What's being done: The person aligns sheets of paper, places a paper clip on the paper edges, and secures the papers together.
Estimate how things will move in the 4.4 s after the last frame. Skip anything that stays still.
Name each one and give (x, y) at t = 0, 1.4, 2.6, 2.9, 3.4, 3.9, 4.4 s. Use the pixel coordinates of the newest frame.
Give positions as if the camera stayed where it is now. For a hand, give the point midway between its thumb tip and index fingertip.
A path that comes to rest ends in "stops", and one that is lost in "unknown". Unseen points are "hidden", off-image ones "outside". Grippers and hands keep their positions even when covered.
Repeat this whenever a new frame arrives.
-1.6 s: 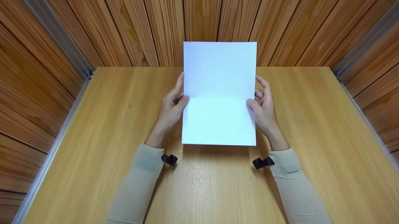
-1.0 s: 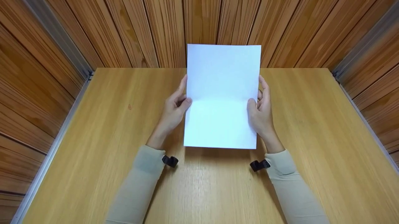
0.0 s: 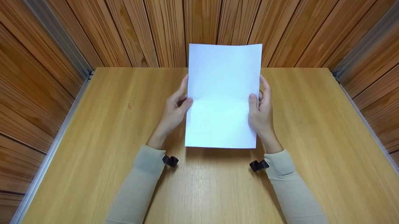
left hand: (192, 87) (193, 88) (193, 89) (192, 88) (193, 88) (175, 84) (144, 85)

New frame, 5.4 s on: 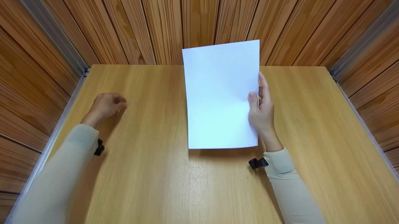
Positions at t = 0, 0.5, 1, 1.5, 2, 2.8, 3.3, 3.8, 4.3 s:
left hand: (130, 103) (130, 102) (129, 102) (129, 103) (130, 103) (130, 102) (133, 97) (141, 87) (150, 78)

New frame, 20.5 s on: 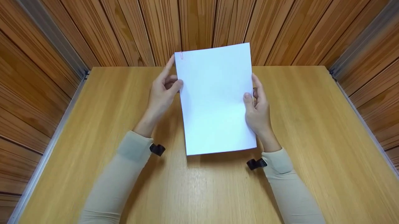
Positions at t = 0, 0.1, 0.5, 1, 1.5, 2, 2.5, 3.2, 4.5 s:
pink paper clip: (181, 55) (182, 56) (182, 54) (185, 55) (186, 55) (187, 54) (188, 56) (188, 57) (191, 54)
left hand: (181, 68) (181, 69) (183, 74) (185, 79) (187, 83) (188, 86) (188, 89) stops

